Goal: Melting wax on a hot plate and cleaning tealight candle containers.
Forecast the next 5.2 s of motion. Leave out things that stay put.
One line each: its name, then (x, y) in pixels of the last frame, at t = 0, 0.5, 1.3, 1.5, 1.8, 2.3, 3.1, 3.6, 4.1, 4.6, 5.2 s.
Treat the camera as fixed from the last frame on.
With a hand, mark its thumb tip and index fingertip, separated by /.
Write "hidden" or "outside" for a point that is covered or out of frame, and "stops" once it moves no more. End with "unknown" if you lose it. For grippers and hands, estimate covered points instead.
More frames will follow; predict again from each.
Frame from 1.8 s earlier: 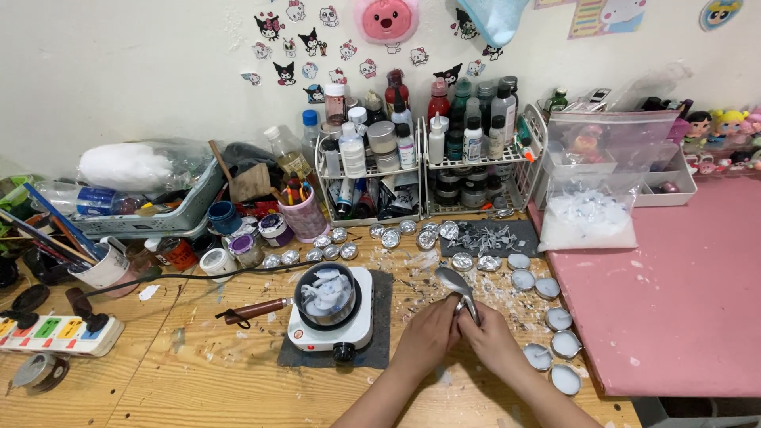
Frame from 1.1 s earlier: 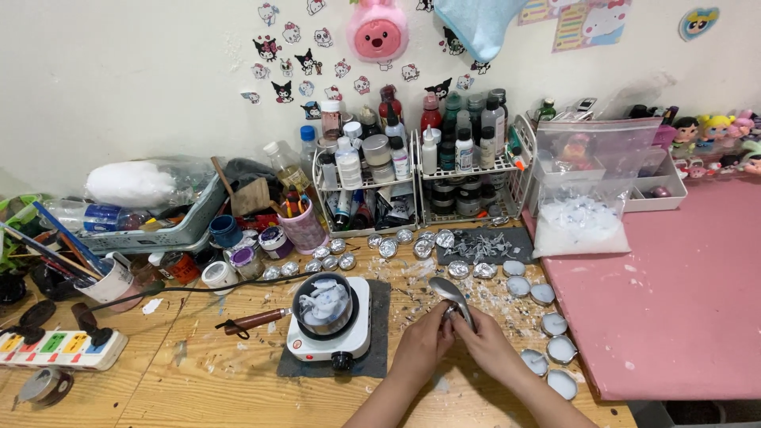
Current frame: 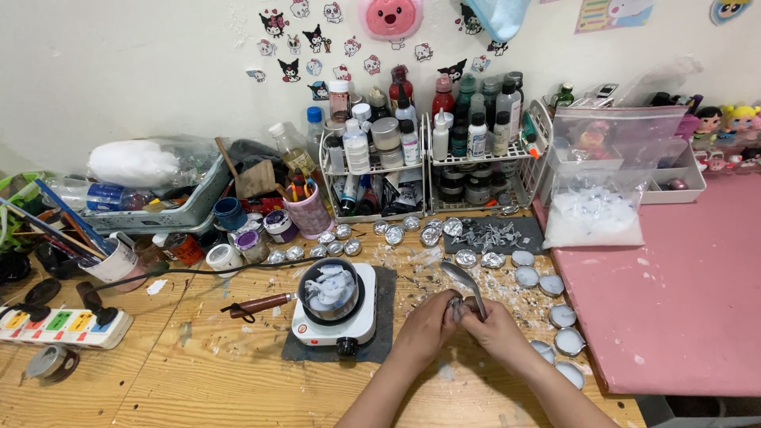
metal spoon: (467, 284) (463, 288) (471, 274) (389, 265) (323, 266) (306, 258) (461, 259) (456, 285) (444, 293) (445, 294) (457, 242)
aluminium tealight cup: (455, 308) (450, 305) (438, 301) (437, 317) (445, 313) (445, 309) (439, 297) (443, 303) (440, 312) (442, 311) (441, 266)
pale blue wax piece: hidden (455, 312) (456, 295) (389, 282) (329, 283) hidden hidden hidden hidden hidden hidden
left hand: (456, 313)/(454, 296) (444, 302)/(444, 294) (443, 300)/(443, 296) (449, 309)/(448, 307) (452, 311)/(454, 304) (449, 309)/(451, 300) (437, 297)/(439, 292) (439, 306)/(438, 293) (436, 318)/(433, 306) (435, 314)/(432, 309) (436, 305)/(429, 302)
right hand: (461, 314)/(462, 324) (459, 310)/(456, 320) (461, 304)/(459, 306) (390, 291)/(396, 280) (337, 283)/(346, 263) (317, 271)/(332, 261) (449, 289)/(454, 279) (457, 308)/(459, 287) (454, 313)/(456, 297) (453, 310)/(458, 294) (456, 264)/(459, 255)

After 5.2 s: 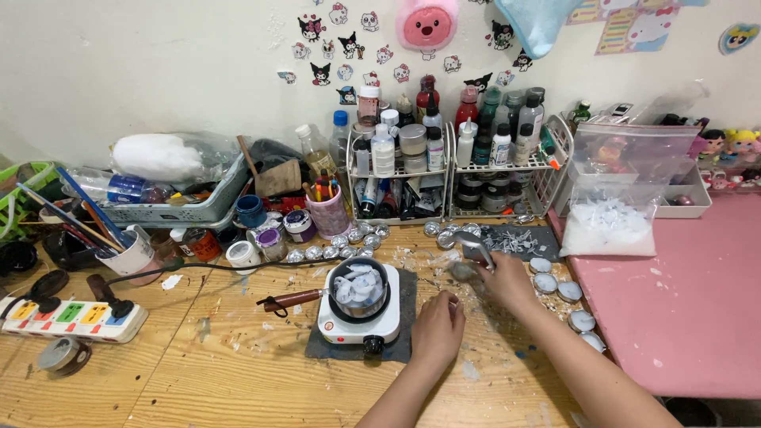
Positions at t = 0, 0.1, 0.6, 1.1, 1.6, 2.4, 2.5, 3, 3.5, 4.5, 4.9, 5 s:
metal spoon: (478, 248) (485, 242) (546, 254) (532, 270) (533, 272) (504, 287) (525, 290) (514, 305) (511, 316) (504, 316) stops
aluminium tealight cup: (461, 271) (479, 263) hidden hidden hidden hidden hidden hidden hidden hidden hidden hidden
tealight cup with pale wax: (545, 282) (545, 282) (541, 283) (538, 284) (535, 284) (465, 299) (462, 298) (457, 297) (452, 293) (453, 287) stops
left hand: (461, 308)/(453, 304) (460, 310)/(453, 306) (467, 315)/(464, 310) (496, 331)/(495, 320) (523, 294)/(515, 275) (446, 291)/(476, 296) (443, 288)/(475, 294) (440, 288)/(467, 289) (435, 283)/(460, 284) (436, 280)/(456, 276) stops
right hand: (476, 269)/(479, 261) (482, 264)/(485, 257) (537, 274)/(547, 264) (523, 288)/(545, 272) (534, 300)/(543, 266) (496, 293)/(492, 295) (514, 282)/(498, 294) (490, 297)/(483, 290) (485, 312)/(478, 299) (485, 309)/(478, 291) stops

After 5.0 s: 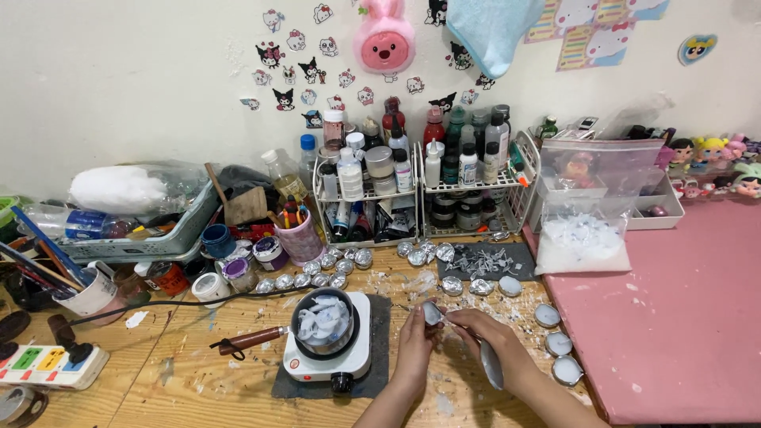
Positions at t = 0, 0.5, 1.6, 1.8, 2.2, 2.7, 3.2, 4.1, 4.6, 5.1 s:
metal spoon: (482, 345) (487, 337) (489, 347) (490, 335) (495, 322) (492, 330) (481, 351) (495, 324) (490, 331) (494, 337)
left hand: (415, 308)/(435, 304) (409, 305)/(436, 306) (413, 305)/(442, 306) (415, 308)/(441, 312) (413, 309)/(439, 319) (411, 308)/(438, 311) (413, 309)/(436, 306) (412, 310)/(437, 325) (418, 310)/(443, 321) (421, 307)/(442, 300)
right hand: (463, 337)/(451, 316) (463, 330)/(451, 316) (466, 334)/(456, 320) (467, 328)/(456, 320) (473, 321)/(465, 323) (474, 321)/(459, 321) (464, 345)/(456, 326) (477, 319)/(473, 326) (466, 328)/(463, 336) (475, 332)/(468, 324)

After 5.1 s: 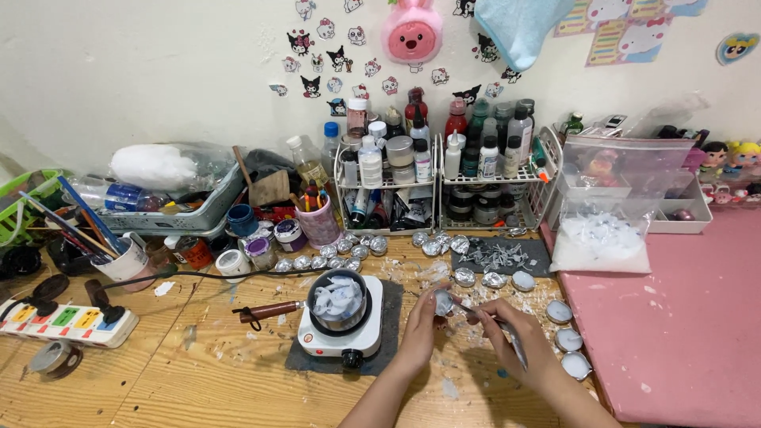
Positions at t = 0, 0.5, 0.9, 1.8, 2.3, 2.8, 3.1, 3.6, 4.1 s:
metal spoon: (499, 326) (491, 332) (490, 340) (498, 332) (499, 329) (498, 329) (496, 326) (504, 311) (506, 309)
left hand: (428, 294)/(450, 289) (421, 294)/(446, 291) (420, 293)/(445, 294) (425, 292)/(448, 287) (435, 295)/(454, 289) (434, 295)/(455, 289) (427, 298)/(449, 299) (426, 300)/(447, 310) (427, 298)/(447, 308)

